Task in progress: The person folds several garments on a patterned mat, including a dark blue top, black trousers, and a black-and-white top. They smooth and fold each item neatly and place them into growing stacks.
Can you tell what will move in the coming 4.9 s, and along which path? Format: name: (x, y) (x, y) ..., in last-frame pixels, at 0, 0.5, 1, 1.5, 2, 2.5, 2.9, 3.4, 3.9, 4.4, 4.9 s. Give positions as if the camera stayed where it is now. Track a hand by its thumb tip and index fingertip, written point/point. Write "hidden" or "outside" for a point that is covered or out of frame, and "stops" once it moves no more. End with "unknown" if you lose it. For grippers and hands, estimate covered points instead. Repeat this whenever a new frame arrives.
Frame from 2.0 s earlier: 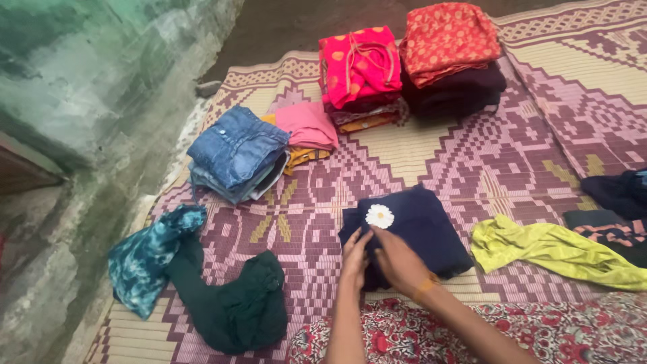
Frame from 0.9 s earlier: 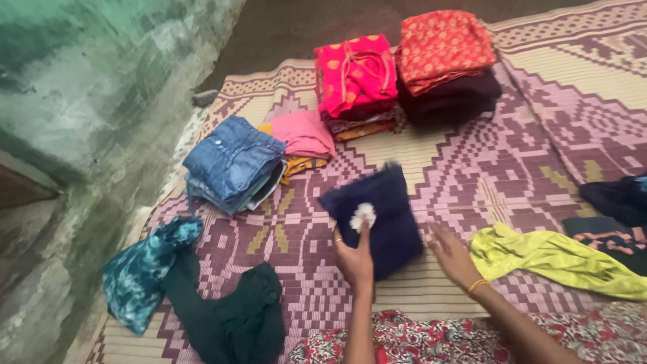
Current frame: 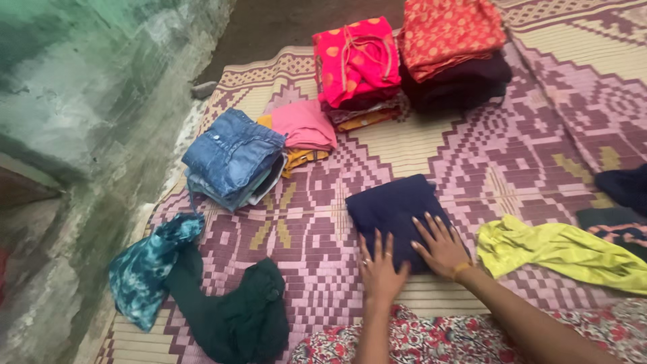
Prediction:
dark blue top with white flower: (398, 220) (400, 226) (402, 240) (376, 222) (381, 168) (342, 37) (340, 58) stops
left hand: (408, 263)/(388, 232) (381, 243)/(361, 234) (382, 254)/(376, 245) (366, 240)/(356, 228) (370, 199)/(355, 189) (339, 77)/(309, 64) (365, 120)/(344, 92) (400, 129)/(378, 98) (564, 160)/(545, 121) outside outside
right hand: (414, 245)/(416, 217) (431, 238)/(442, 212) (438, 241)/(431, 247) (434, 226)/(423, 224) (412, 188)/(419, 174) (370, 69)/(380, 76) (381, 111)/(388, 83) (410, 111)/(414, 80) (587, 142)/(616, 107) outside outside

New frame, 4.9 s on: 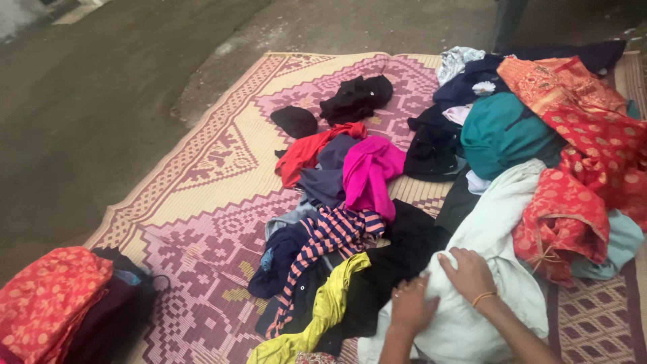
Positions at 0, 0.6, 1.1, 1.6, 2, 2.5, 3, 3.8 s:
black trousers: (435, 148) (435, 148) (435, 148) (452, 158) (463, 159) (353, 254) (252, 316) outside
left hand: (437, 299)/(426, 271) (433, 265)/(405, 237) (416, 234)/(393, 212) (415, 249)/(391, 226) (404, 250)/(378, 227) (319, 261)/(321, 249) (155, 353)/(157, 348) outside
right hand: (441, 257)/(450, 257) (434, 215)/(426, 206) (449, 213)/(455, 192) (453, 223)/(458, 215) (446, 172)/(449, 173) (298, 278)/(289, 263) (296, 351)/(285, 293) outside

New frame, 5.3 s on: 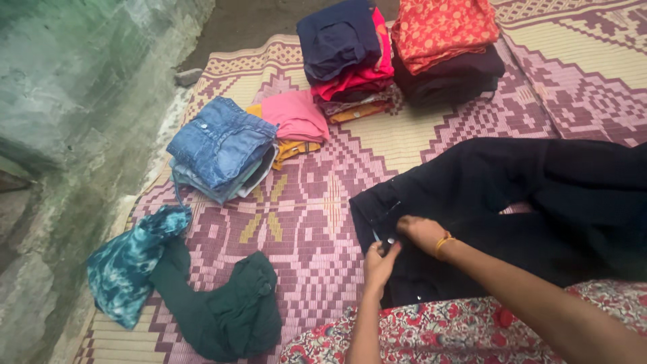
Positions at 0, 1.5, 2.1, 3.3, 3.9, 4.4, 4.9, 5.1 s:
black trousers: (500, 217) (498, 195) (486, 194) (577, 190) (521, 200) (499, 188) (466, 119) (474, 117)
left hand: (399, 247)/(389, 243) (345, 211)/(332, 194) (358, 217)/(350, 200) (411, 159)/(390, 153) (405, 133)/(385, 129) (363, 144)/(343, 138) (250, 126)/(260, 130) (251, 180)/(248, 169)
right hand: (408, 234)/(401, 228) (427, 225)/(419, 206) (389, 218)/(380, 206) (479, 232)/(472, 174) (506, 246)/(499, 224) (493, 194)/(492, 168) (550, 99)/(549, 79) (536, 134)/(527, 114)

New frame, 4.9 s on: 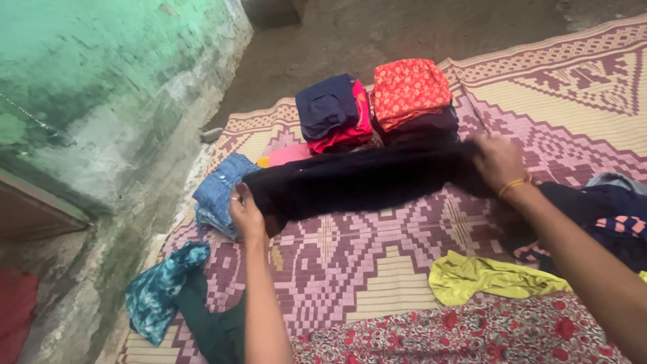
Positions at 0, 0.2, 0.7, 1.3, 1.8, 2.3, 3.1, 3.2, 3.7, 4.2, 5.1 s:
black trousers: (404, 174) (415, 172) (423, 230) (418, 238) (400, 242) (387, 242) (385, 238) (390, 237) (408, 237) (404, 246) (411, 243)
left hand: (242, 183)/(251, 185) (247, 222)/(246, 213) (331, 278)/(333, 271) (321, 290)/(325, 281) (335, 295)/(340, 278) (355, 297)/(362, 279) (407, 278)/(401, 265) (408, 279)/(403, 263) (405, 268)/(405, 263) (429, 281)/(433, 258) (423, 257)/(423, 242)
right hand: (475, 157)/(472, 142) (465, 184)/(454, 169) (461, 266)/(457, 251) (470, 251)/(481, 230) (473, 181)/(491, 166) (504, 218)/(511, 208) (533, 180)/(542, 176) (561, 181)/(570, 173) (588, 222)/(606, 216) (501, 240)/(504, 214) (466, 245)/(474, 228)

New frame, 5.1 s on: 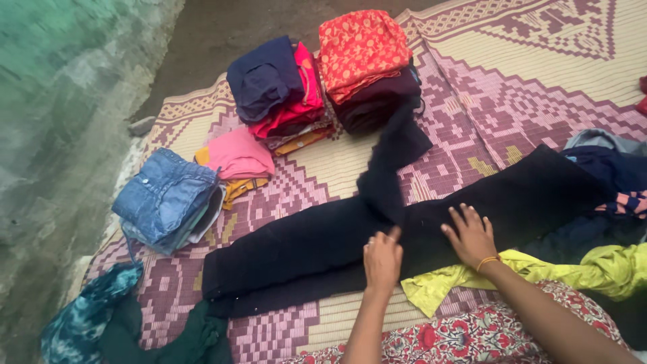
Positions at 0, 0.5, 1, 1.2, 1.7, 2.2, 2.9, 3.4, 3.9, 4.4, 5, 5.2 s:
black trousers: (384, 233) (387, 230) (395, 238) (392, 238) (406, 233) (399, 236) (408, 233) (395, 240) (407, 242) (395, 239) stops
left hand: (399, 247)/(396, 230) (403, 217)/(382, 219) (418, 267)/(435, 245) (415, 280)/(419, 251) (362, 282)/(355, 264) (349, 253)/(346, 259) (339, 278)/(336, 280) (337, 285)/(321, 289) (412, 231)/(412, 215) (411, 207)/(404, 193) (448, 248)/(430, 224) (452, 251)/(432, 226)
right hand: (444, 226)/(452, 205) (457, 211)/(461, 204) (497, 194)/(495, 197) (434, 232)/(450, 204) (460, 205)/(466, 208) (489, 200)/(484, 194) (533, 180)/(551, 168) (545, 201)/(599, 205) (533, 185)/(546, 176) (550, 199)/(594, 185) (592, 185)/(608, 188) (580, 199)/(602, 199)

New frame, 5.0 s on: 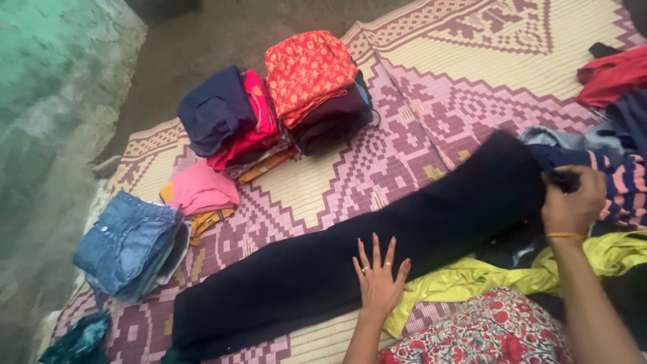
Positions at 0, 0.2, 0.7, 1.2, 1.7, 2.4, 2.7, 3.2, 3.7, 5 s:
black trousers: (364, 253) (366, 251) (372, 245) (385, 250) (372, 254) (355, 261) (362, 261) (354, 266) stops
left hand: (410, 263)/(393, 238) (415, 265)/(396, 240) (338, 302)/(329, 279) (273, 314)/(264, 305) (224, 312)/(239, 311) (218, 335)/(217, 350) (229, 334)/(211, 351) (327, 322)/(314, 300) (374, 308)/(363, 285) (375, 306)/(367, 284)
right hand: (543, 183)/(557, 185) (536, 196)/(556, 195) (530, 191)/(554, 178) (438, 242)/(445, 214) (331, 317)/(319, 300) (344, 310)/(336, 295) (397, 275)/(397, 247) (430, 243)/(438, 217) (502, 212)/(541, 217) (504, 195)/(520, 193)

